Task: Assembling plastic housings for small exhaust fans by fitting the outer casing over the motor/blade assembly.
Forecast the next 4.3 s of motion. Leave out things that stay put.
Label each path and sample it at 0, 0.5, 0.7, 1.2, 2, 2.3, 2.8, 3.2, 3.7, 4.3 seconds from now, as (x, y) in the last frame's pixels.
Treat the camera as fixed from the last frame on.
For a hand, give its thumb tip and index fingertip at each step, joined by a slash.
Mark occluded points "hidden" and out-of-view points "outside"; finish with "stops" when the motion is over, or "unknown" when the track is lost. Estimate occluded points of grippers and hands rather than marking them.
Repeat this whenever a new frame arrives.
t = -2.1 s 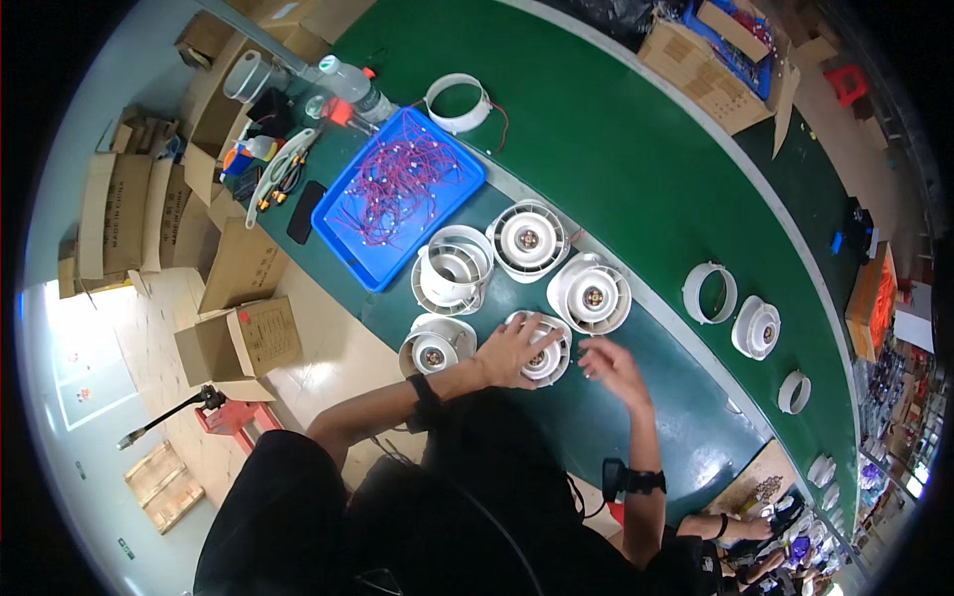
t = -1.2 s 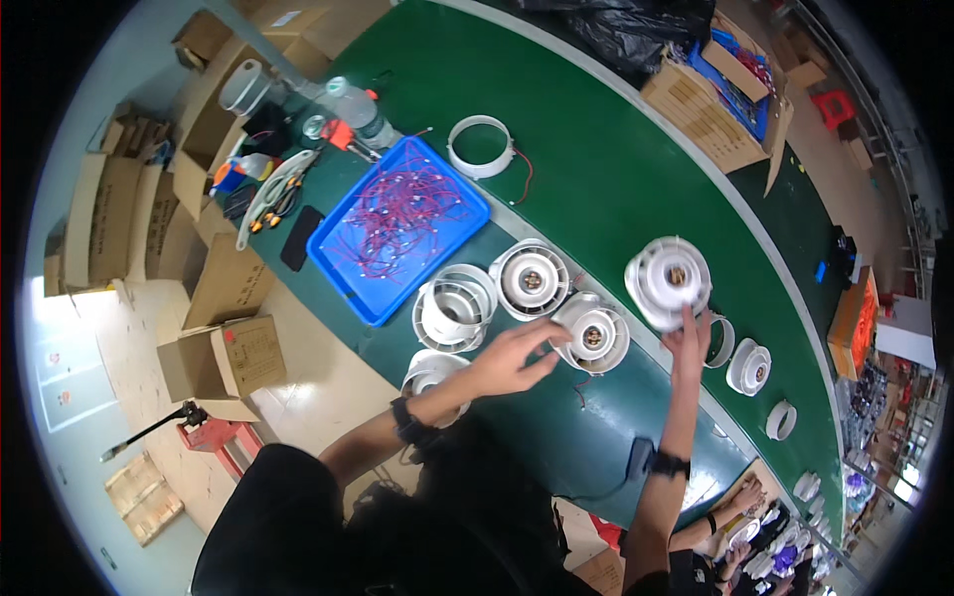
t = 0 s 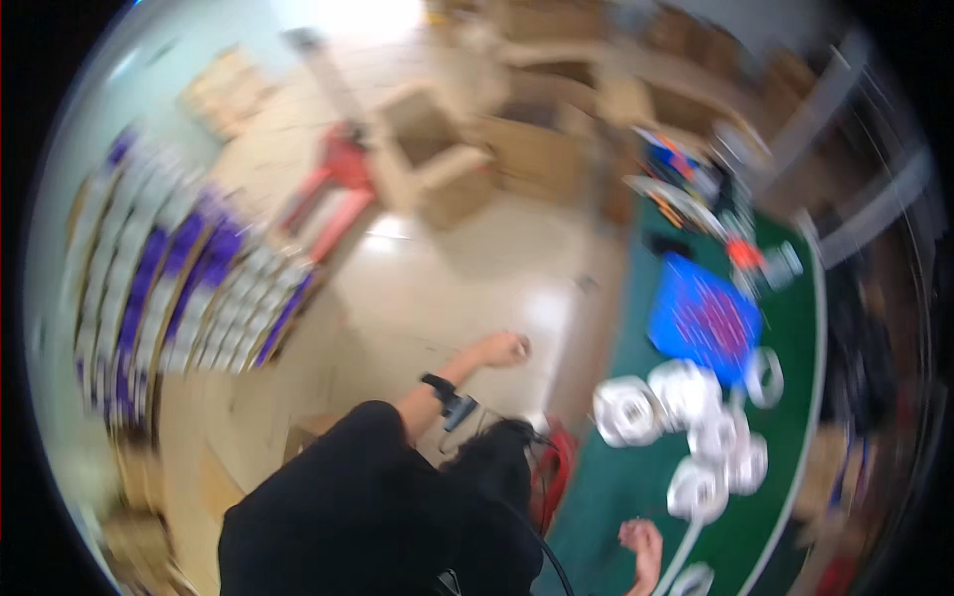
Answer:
white fan motor base: hidden (60, 324) (60, 324) (60, 324) (57, 322) (58, 326) (70, 284) (81, 268) stops
white plastic casing ring: hidden hidden hidden (56, 319) (55, 323) (56, 324) (64, 273) (69, 260) stops
left hand: (513, 355)/(513, 350) (320, 438)/(325, 445) (325, 490)/(328, 493) (190, 435)/(185, 431) (65, 357)/(60, 347) (66, 344)/(65, 332) (64, 318)/(66, 303) (58, 326)/(50, 328) (65, 307)/(55, 305) (59, 322)/(52, 327)
right hand: (632, 524)/(624, 524) (479, 426)/(475, 416) (408, 401)/(404, 394) (298, 336)/(302, 337) (229, 301)/(232, 303) (161, 311)/(162, 314) (74, 307)/(71, 301) (67, 284)/(66, 244) (69, 296)/(59, 256) (69, 288)/(57, 257)

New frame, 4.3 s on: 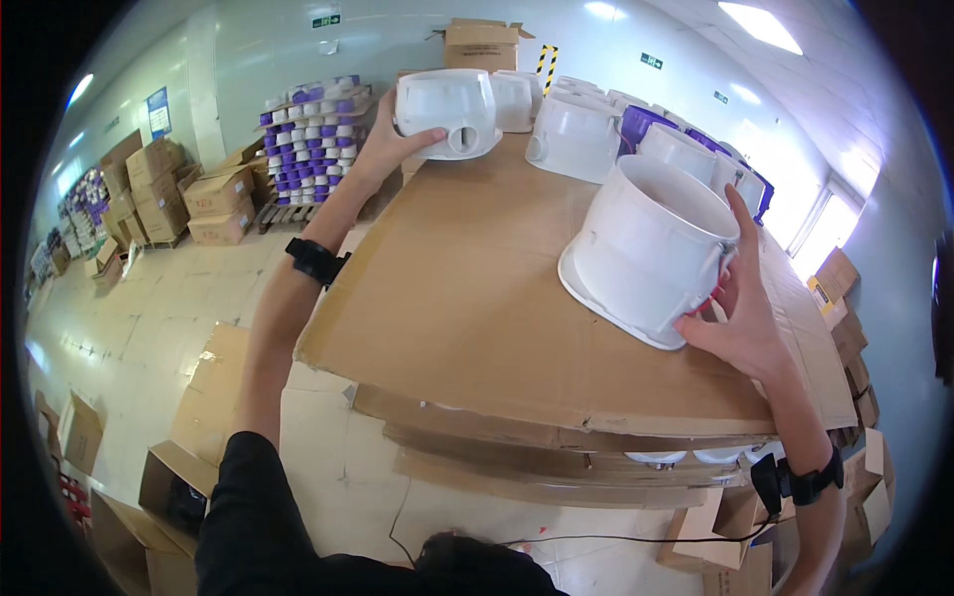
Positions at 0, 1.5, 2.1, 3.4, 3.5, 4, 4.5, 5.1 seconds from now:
white fan motor base: (641, 271) (649, 337) (756, 450) hidden hidden hidden hidden hidden
white fan housing with motor: (447, 115) (477, 254) (782, 448) hidden hidden hidden hidden hidden
white plastic casing ring: (666, 216) (681, 278) (819, 423) hidden hidden hidden hidden hidden
left hand: (446, 132)/(407, 87) (463, 330)/(395, 144) (747, 560)/(743, 195) unknown
right hand: (680, 316)/(730, 189) (705, 433)/(785, 268) (794, 575)/(897, 457) unknown

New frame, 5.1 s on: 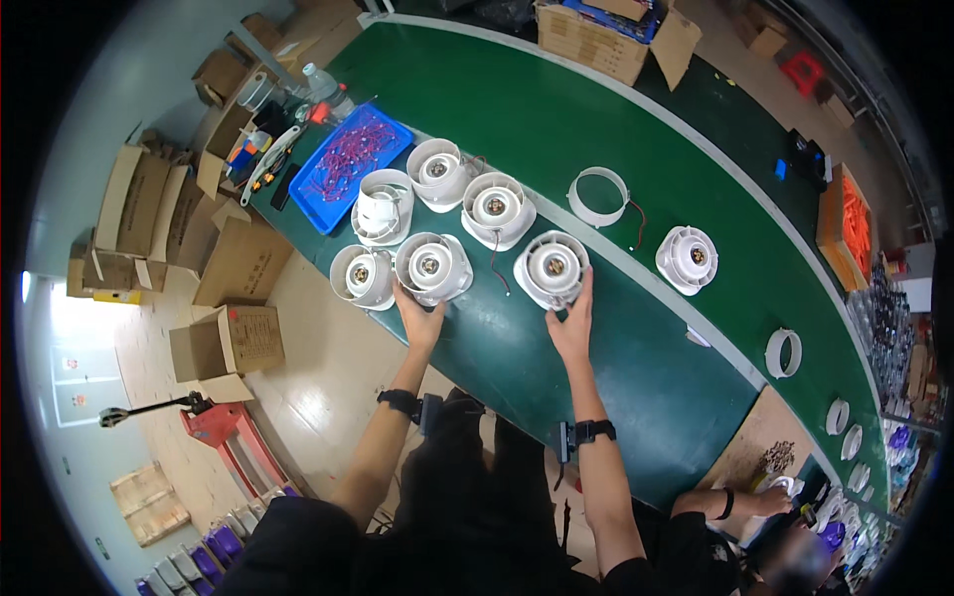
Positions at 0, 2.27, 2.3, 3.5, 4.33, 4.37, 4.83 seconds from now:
white fan housing with motor: (432, 268) hidden hidden hidden (451, 267) stops

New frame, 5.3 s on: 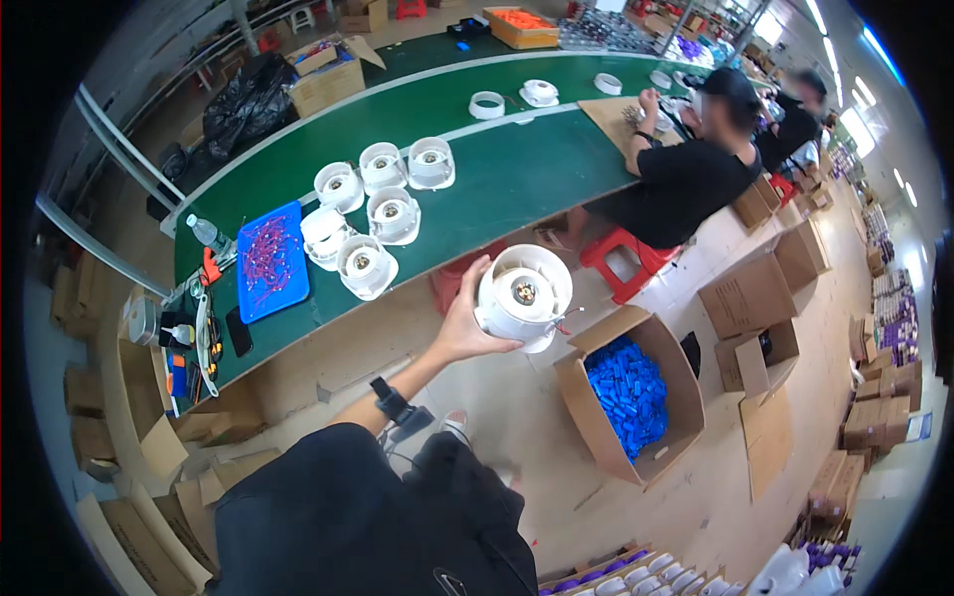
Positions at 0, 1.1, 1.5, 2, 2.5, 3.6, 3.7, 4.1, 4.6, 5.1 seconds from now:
white fan motor base: (525, 299) (450, 232) (451, 244) (448, 221) stops
white fan motor base: (783, 574) (510, 188) (494, 176) (494, 176) (504, 184) (430, 113) stops
white plastic casing ring: hidden (516, 173) (498, 161) (423, 127) (389, 130) stops
white plastic casing ring: (526, 289) (450, 225) (452, 237) (446, 213) stops
left hand: (518, 344)/(484, 256) (468, 241)/(420, 225) (448, 267)/(419, 238) (473, 216)/(459, 215) (500, 209)/(478, 199) (431, 293)/(426, 290) (447, 280)/(441, 277) (481, 349)/(467, 350) (478, 324)/(468, 326) (480, 367)/(475, 371)
right hand: outside (534, 203)/(527, 203) (513, 189)/(511, 182) (444, 144)/(434, 135) (526, 187)/(511, 178) (484, 155)/(477, 159) (504, 157)/(495, 161) (545, 165)/(539, 167) (538, 178)/(530, 172) (533, 174)/(525, 168)

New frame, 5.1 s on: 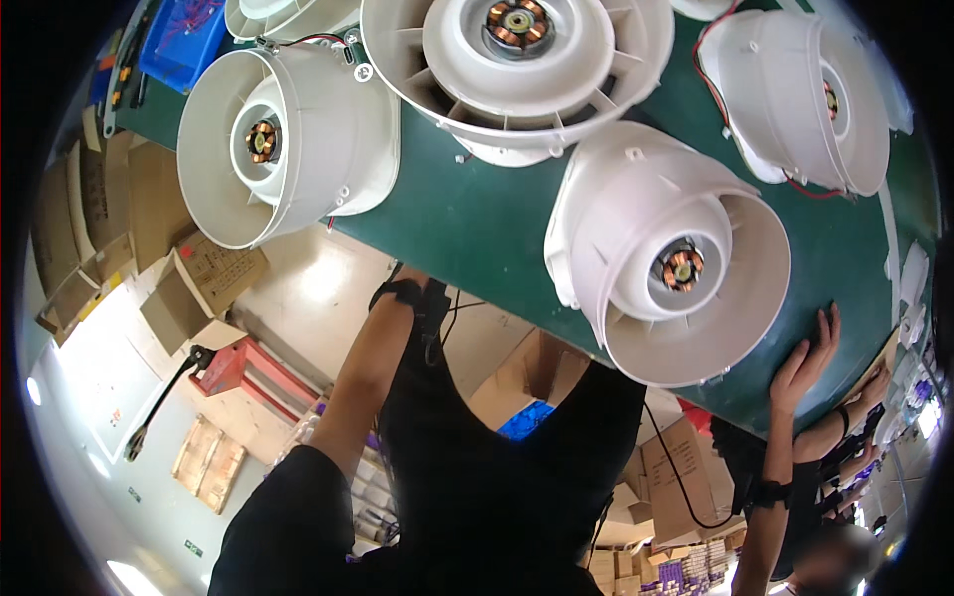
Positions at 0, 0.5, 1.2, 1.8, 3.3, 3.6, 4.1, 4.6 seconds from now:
red plastic stool: hidden (483, 332) (551, 321) hidden hidden hidden hidden hidden
left hand: (468, 279)/(465, 266) (443, 340)/(448, 324) (421, 239)/(428, 225) (488, 173)/(502, 152) unknown
right hand: (810, 338)/(823, 309) (627, 440)/(628, 420) (645, 427)/(640, 407) (744, 367)/(735, 360) unknown

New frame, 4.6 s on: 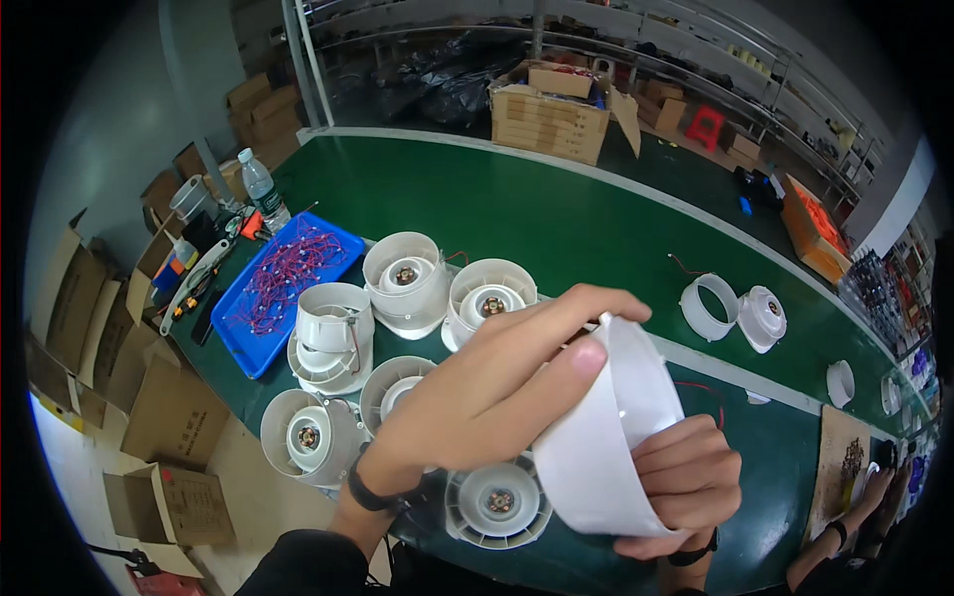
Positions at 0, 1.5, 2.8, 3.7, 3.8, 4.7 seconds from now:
white fan motor base: (499, 501) (499, 501) (670, 288) (552, 250) stops
white plastic casing ring: (614, 429) hidden hidden (499, 257) stops
white plastic casing ring: (564, 380) (564, 380) (564, 380) (570, 368) (573, 372) (636, 345)
left hand: (596, 332)/(629, 321) (497, 269)/(490, 242) (441, 241)/(445, 224) (515, 275)/(516, 250) (520, 279)/(517, 257) (605, 447)/(627, 337)
right hand: (596, 531)/(636, 510) (672, 277)/(663, 278) (730, 301)/(724, 273) (606, 337)/(594, 331) (615, 337)/(604, 329) (739, 308)/(744, 276)

